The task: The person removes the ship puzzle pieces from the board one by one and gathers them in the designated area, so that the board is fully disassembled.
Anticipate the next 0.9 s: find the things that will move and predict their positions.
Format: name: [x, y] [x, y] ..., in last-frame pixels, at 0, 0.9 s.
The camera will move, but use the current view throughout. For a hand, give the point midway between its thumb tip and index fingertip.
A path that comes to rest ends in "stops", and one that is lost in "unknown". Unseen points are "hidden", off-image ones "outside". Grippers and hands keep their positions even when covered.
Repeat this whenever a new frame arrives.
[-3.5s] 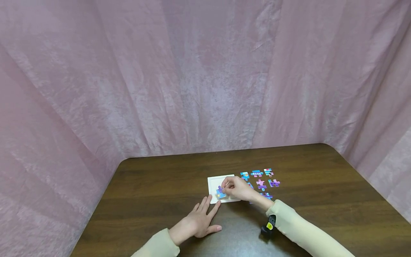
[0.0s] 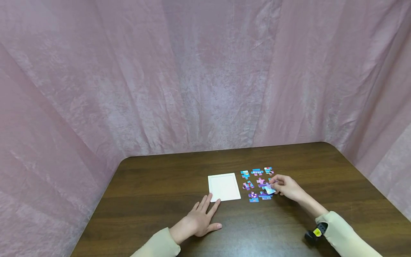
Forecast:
purple and blue corner puzzle piece: [270, 188] [278, 191]
right hand: [268, 184] [276, 187]

